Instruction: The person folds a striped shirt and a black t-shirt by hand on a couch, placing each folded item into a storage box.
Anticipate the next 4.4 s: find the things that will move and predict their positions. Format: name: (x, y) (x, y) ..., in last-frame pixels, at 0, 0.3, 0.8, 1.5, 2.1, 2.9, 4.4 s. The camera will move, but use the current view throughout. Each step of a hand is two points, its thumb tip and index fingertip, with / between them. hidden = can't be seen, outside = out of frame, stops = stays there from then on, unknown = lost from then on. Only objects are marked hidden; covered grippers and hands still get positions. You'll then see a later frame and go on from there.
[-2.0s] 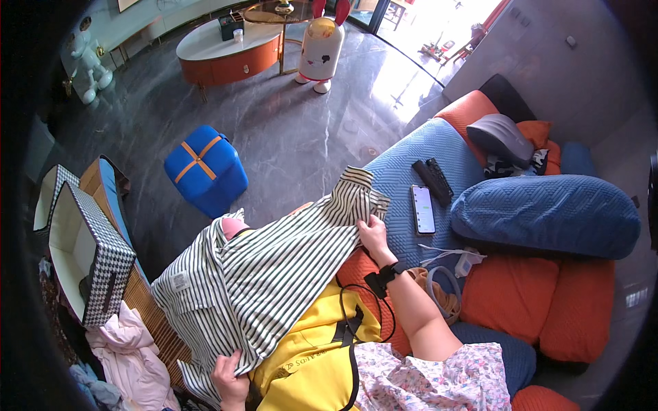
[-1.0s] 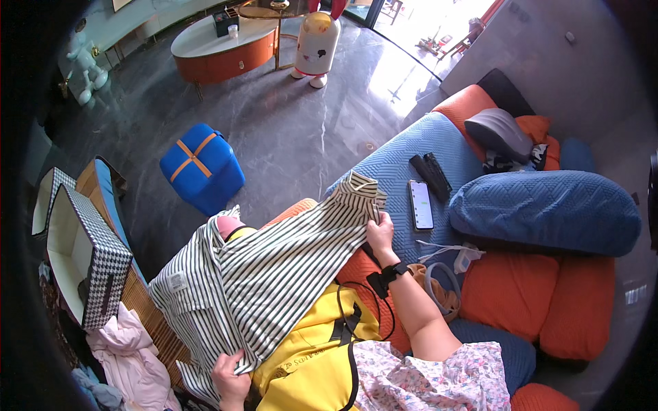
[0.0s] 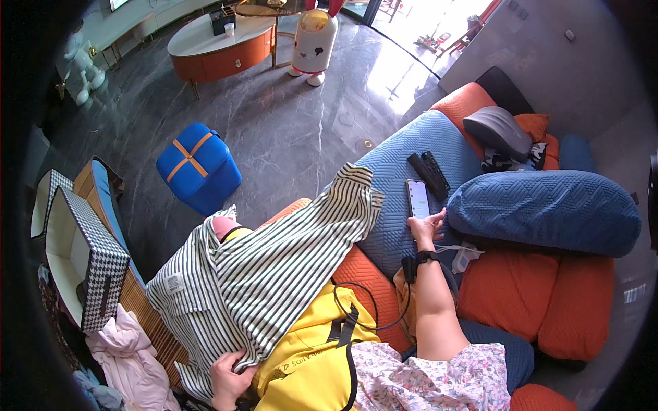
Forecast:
smartphone: (417, 203) (408, 206) (408, 209) (408, 209) (411, 204) (404, 200) (404, 200)
right hand: (413, 218)/(445, 207) (408, 227)/(436, 202) (376, 211)/(389, 202) (386, 231)/(396, 226) (413, 219)/(436, 199) (396, 223)/(428, 205) (390, 230)/(404, 228)

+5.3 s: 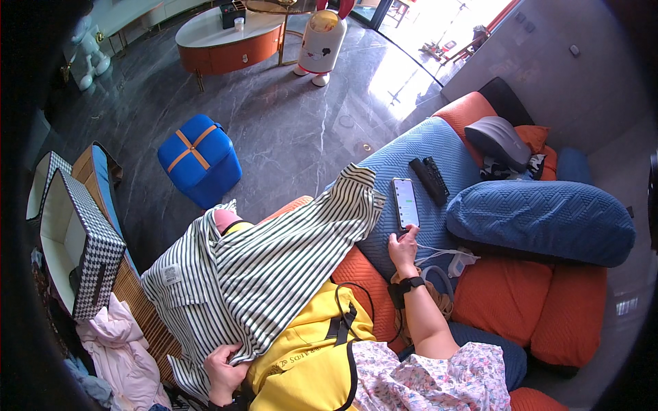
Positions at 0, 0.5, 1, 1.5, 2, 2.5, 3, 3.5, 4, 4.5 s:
right hand: (395, 231)/(409, 224) (395, 231)/(409, 225) (391, 226)/(402, 220) (398, 231)/(409, 223) (396, 233)/(408, 222) (398, 231)/(411, 224) (391, 222)/(405, 208) (393, 224)/(407, 211) (401, 232)/(412, 222) (400, 232)/(412, 222)

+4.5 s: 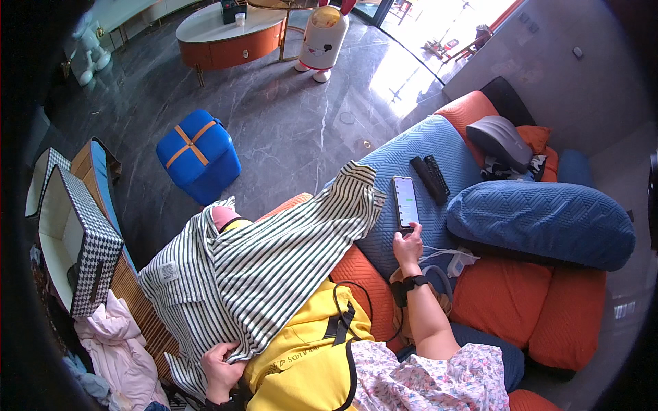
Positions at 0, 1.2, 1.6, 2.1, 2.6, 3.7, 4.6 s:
right hand: (400, 230)/(412, 221) (400, 226)/(416, 215) (400, 227)/(415, 216) (399, 224)/(417, 212) (400, 223)/(418, 212) (391, 223)/(409, 211) (398, 224)/(427, 215)

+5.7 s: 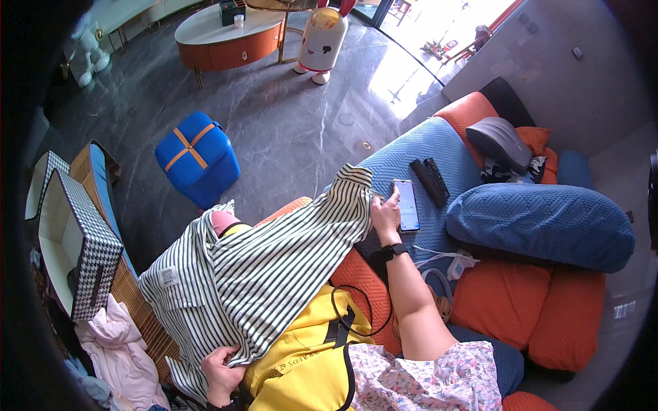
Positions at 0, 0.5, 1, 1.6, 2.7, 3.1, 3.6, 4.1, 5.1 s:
right hand: (375, 194)/(398, 185) (375, 189)/(398, 180) (371, 193)/(389, 186) (368, 212)/(381, 202) (366, 213)/(379, 202) (367, 215)/(381, 203) (391, 231)/(409, 224) (383, 221)/(405, 207) (379, 218)/(406, 211)

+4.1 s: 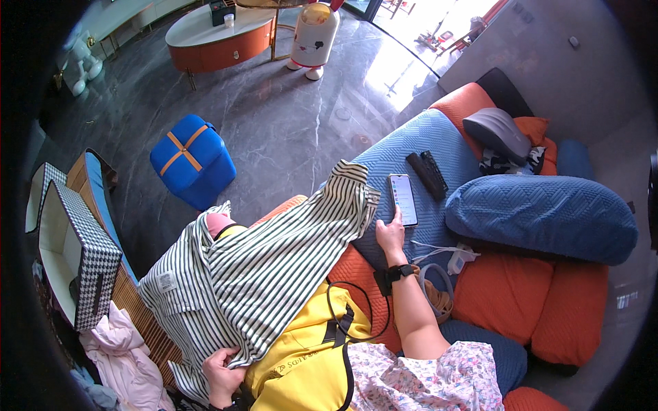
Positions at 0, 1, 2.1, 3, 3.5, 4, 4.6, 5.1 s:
right hand: (383, 217)/(405, 202) (379, 214)/(407, 206) (378, 213)/(403, 204) (391, 214)/(408, 203) (380, 218)/(395, 209) (386, 221)/(402, 213) (385, 223)/(400, 212) (377, 221)/(389, 214)

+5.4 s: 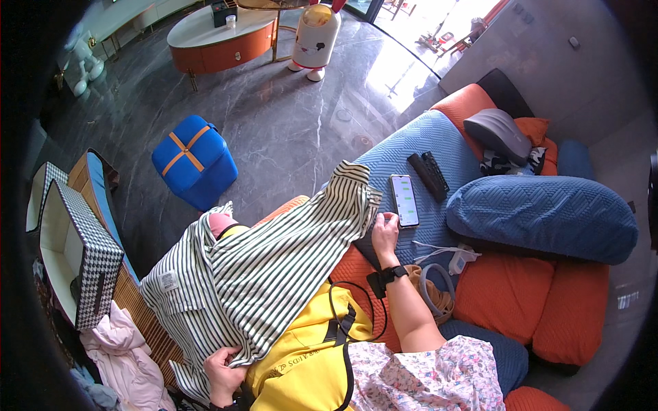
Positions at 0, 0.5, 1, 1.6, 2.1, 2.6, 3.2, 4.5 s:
striped shirt: (250, 271) (250, 271) (249, 272) (249, 275) (191, 301) (184, 328) (203, 318) (204, 309)
left hand: (245, 355)/(238, 347) (245, 356)/(237, 348) (237, 360)/(235, 351) (249, 336)/(243, 313) (198, 363)/(165, 298) (135, 359)/(132, 348) (150, 366)/(147, 361) (166, 353)/(146, 348)
right hand: (375, 213)/(387, 211) (377, 197)/(385, 195) (369, 197)/(374, 198) (349, 219)/(351, 225) (242, 332)/(215, 312) (255, 337)/(227, 325) (313, 250)/(315, 239) (396, 221)/(412, 216)

